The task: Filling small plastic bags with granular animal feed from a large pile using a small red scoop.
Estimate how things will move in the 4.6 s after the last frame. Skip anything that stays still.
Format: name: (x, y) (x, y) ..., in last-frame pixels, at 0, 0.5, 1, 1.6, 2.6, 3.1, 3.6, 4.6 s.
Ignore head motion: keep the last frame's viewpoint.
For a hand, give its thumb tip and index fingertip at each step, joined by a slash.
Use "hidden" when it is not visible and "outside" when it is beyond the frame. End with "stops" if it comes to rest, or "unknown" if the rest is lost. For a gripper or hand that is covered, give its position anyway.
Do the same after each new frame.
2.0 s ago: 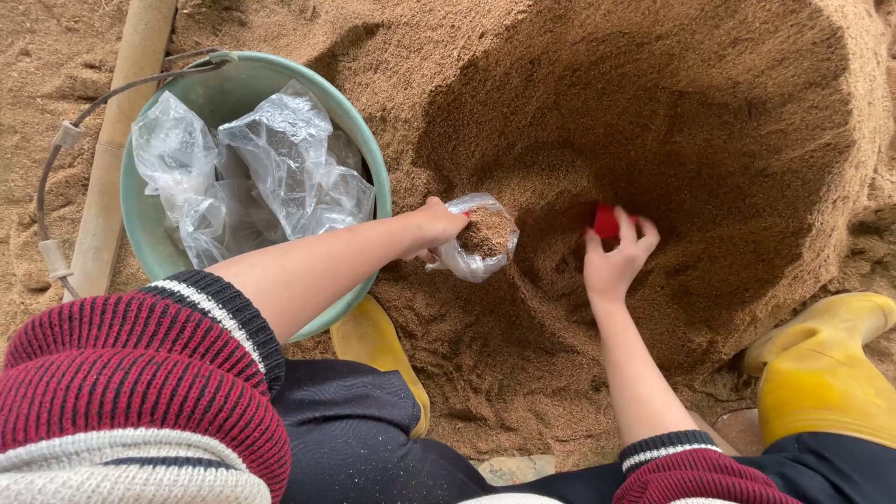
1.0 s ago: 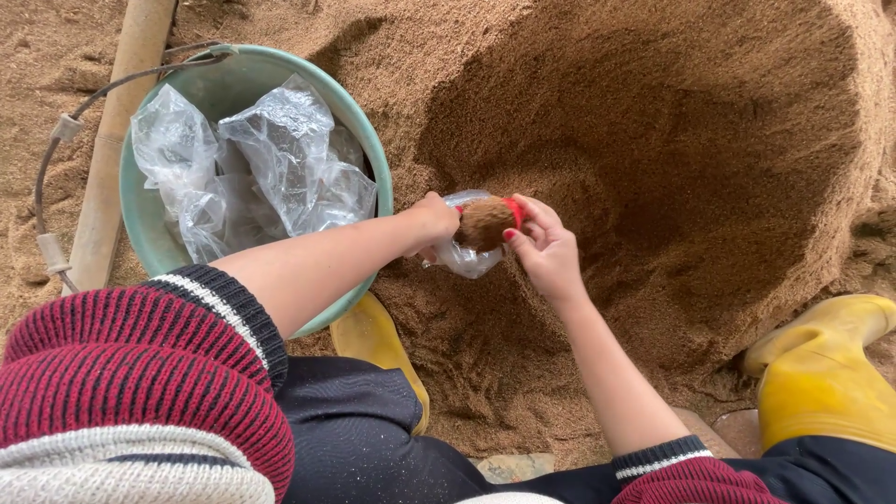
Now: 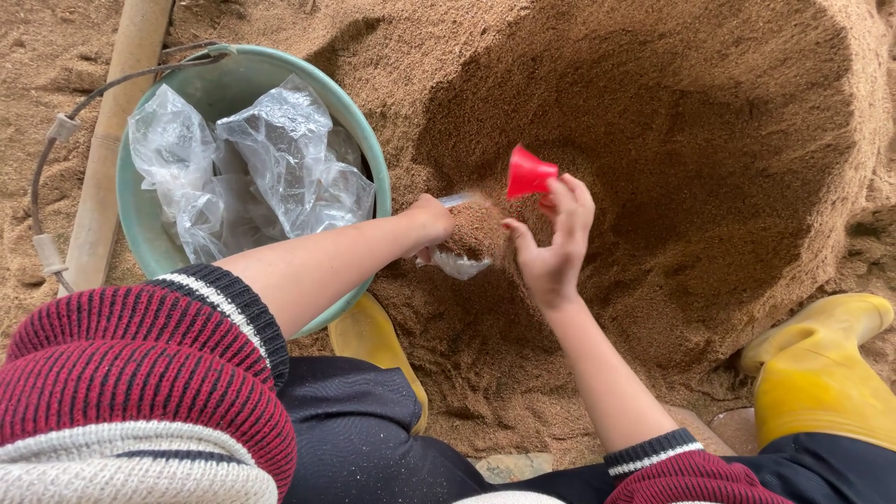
small red scoop: (531, 172) (546, 143) (546, 143) (546, 143) (546, 143) (532, 153) (526, 254) (517, 238)
left hand: (470, 219)/(443, 221) (470, 221)/(441, 223) (461, 240)/(448, 226) (471, 221)/(454, 211) (465, 231)/(451, 196) (470, 214)/(437, 197) (463, 208)/(450, 192) (450, 220)/(479, 191)
right hand: (505, 215)/(549, 182) (496, 237)/(501, 233) (507, 259)/(515, 235) (502, 243)/(524, 214) (489, 227)/(497, 232) (523, 160)/(529, 132) (512, 252)/(526, 246) (517, 254)/(511, 222)

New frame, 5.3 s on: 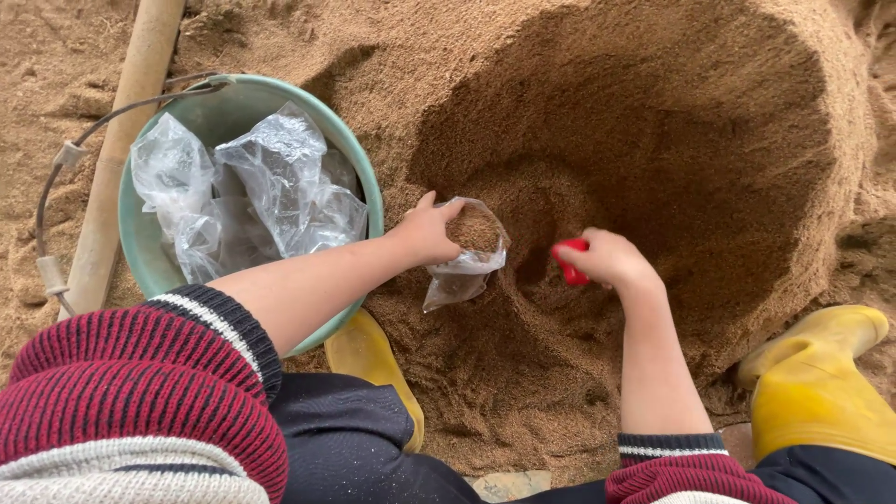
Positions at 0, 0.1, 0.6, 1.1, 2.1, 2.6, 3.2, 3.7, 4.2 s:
small red scoop: (571, 260) (563, 277) (537, 243) (531, 209) (554, 256) (518, 259) (549, 203) (490, 242) (514, 212)
clear plastic bag with feed: (468, 252) (467, 251) (464, 247) (456, 245) (463, 242) (454, 239) (466, 233) (454, 242) (452, 242)
left hand: (457, 252)/(465, 202) (455, 254)/(460, 204) (457, 257)/(446, 194) (439, 250)/(456, 189) (464, 244)/(468, 193) (435, 254)/(452, 184) (460, 221)/(473, 174) (441, 209)/(478, 181) (428, 213)/(469, 187)
right hand: (555, 251)/(577, 260) (554, 275)/(565, 277) (532, 240)/(532, 240) (523, 220)/(518, 218) (538, 245)/(553, 254) (506, 255)/(515, 252) (539, 219)/(538, 216) (499, 241)/(504, 239) (530, 173)/(503, 213)

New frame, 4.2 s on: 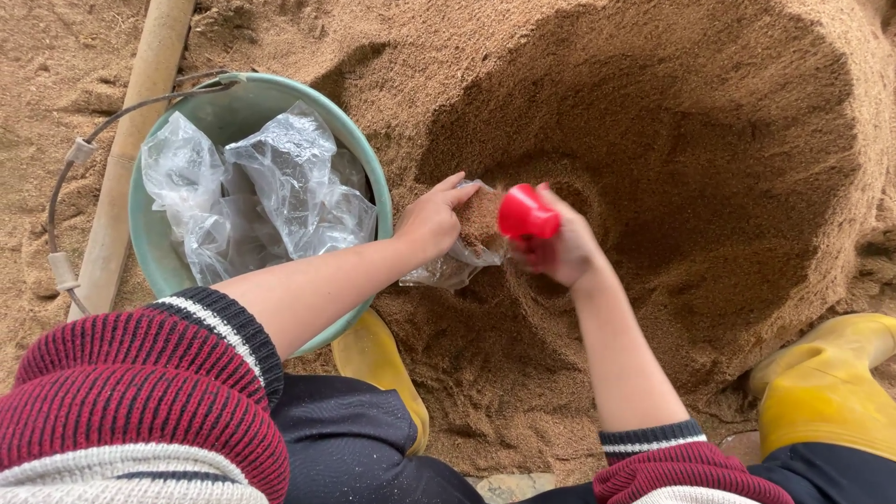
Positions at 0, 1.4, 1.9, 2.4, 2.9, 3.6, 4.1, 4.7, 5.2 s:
small red scoop: (526, 213) hidden hidden (563, 271) (547, 235) (578, 195) (492, 193) (619, 221) (569, 227)
clear plastic bag with feed: (462, 242) (478, 240) (483, 238) (474, 231) (475, 224) (484, 221) (471, 234) (480, 225) (485, 228)
left hand: (439, 212)/(480, 186) (449, 237)/(479, 196) (471, 237)/(488, 185) (438, 234)/(453, 172) (436, 227)/(442, 160) (464, 214)/(466, 156) (469, 219)/(473, 156) (440, 220)/(466, 164) (446, 220)/(474, 170)
right hand: (543, 174)/(514, 214) (535, 242)/(532, 241) (522, 258)/(531, 229) (556, 284)/(582, 259) (527, 233)/(552, 221) (556, 204)/(599, 200) (495, 213)/(486, 202) (612, 238)/(619, 205) (541, 223)/(582, 208)

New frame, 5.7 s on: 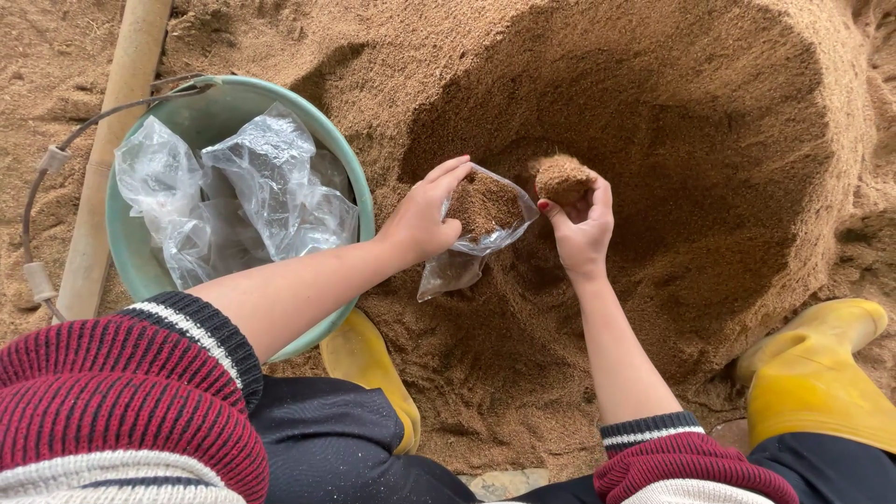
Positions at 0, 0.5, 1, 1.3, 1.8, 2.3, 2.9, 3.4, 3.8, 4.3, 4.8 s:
small red scoop: (564, 188) (485, 194) (527, 197) (582, 227) (515, 247) (533, 211) (502, 205) (498, 199) (583, 201) (549, 218) (533, 224)
clear plastic bag with feed: (476, 228) (458, 239) (467, 225) (455, 215) (463, 217) (465, 216) (465, 226) (460, 227) (466, 216) stops
left hand: (442, 223)/(470, 166) (448, 221)/(468, 164) (435, 224)/(453, 160) (414, 221)/(417, 157) (425, 217)/(427, 156) (427, 216)/(434, 155) (437, 223)/(458, 160) (436, 221)/(454, 157) (430, 220)/(439, 156) stops
right hand: (542, 197)/(580, 171) (489, 217)/(476, 202) (522, 205)/(513, 167) (560, 247)/(578, 218) (500, 234)/(516, 227) (520, 218)/(537, 197) (474, 228)/(495, 181) (485, 213)/(478, 179) (577, 213)/(589, 184) (523, 221)/(553, 198) (510, 230)/(540, 204)

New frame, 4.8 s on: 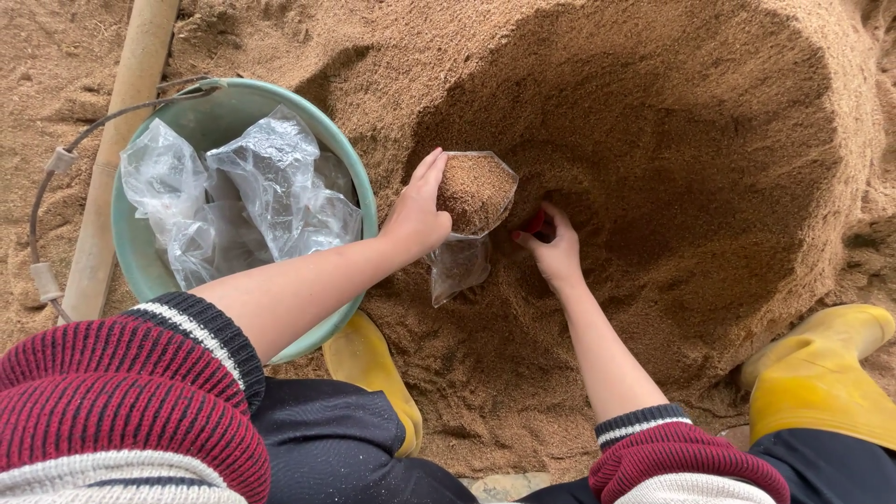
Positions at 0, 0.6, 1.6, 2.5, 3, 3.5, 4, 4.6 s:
small red scoop: (538, 224) (535, 192) (564, 257) hidden hidden hidden hidden hidden
clear plastic bag with feed: (469, 220) (470, 221) (478, 225) (527, 324) (553, 356) (571, 328) (535, 321) (495, 303)
left hand: (433, 221)/(442, 159) (432, 223)/(449, 157) (442, 239)/(460, 162) (494, 296)/(538, 241) (518, 351)/(565, 292) (514, 325)/(577, 249) (483, 289)/(549, 240) (469, 306)/(497, 235)
right hand: (515, 231)/(545, 204) (509, 219)/(546, 166) (548, 232)/(559, 211) (574, 327)/(576, 349) (586, 344)/(594, 372) (585, 347)/(578, 373) (573, 349)/(564, 371) (537, 286)/(533, 294)

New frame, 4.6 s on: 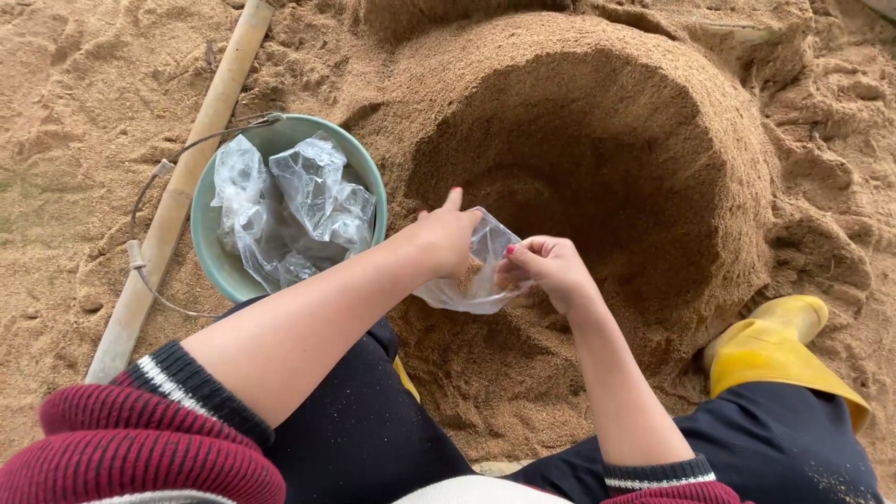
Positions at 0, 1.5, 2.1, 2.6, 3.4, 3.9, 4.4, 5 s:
clear plastic bag with feed: (476, 266) (493, 232) (471, 144) (467, 120) (436, 99) (442, 70) (475, 185) (466, 253)
left hand: (456, 265)/(475, 217) (484, 201)/(505, 206) (452, 109)/(475, 100) (445, 96)/(463, 83) (411, 79)/(426, 63) (413, 70)/(428, 54) (450, 167)/(477, 182) (457, 236)/(472, 234)
right hand: (507, 249)/(505, 258) (564, 202)/(529, 209) (489, 315)/(476, 314) (436, 309)/(435, 321) (416, 308)/(390, 289) (397, 324)/(387, 307) (463, 234)/(463, 229) (535, 272)/(555, 249)

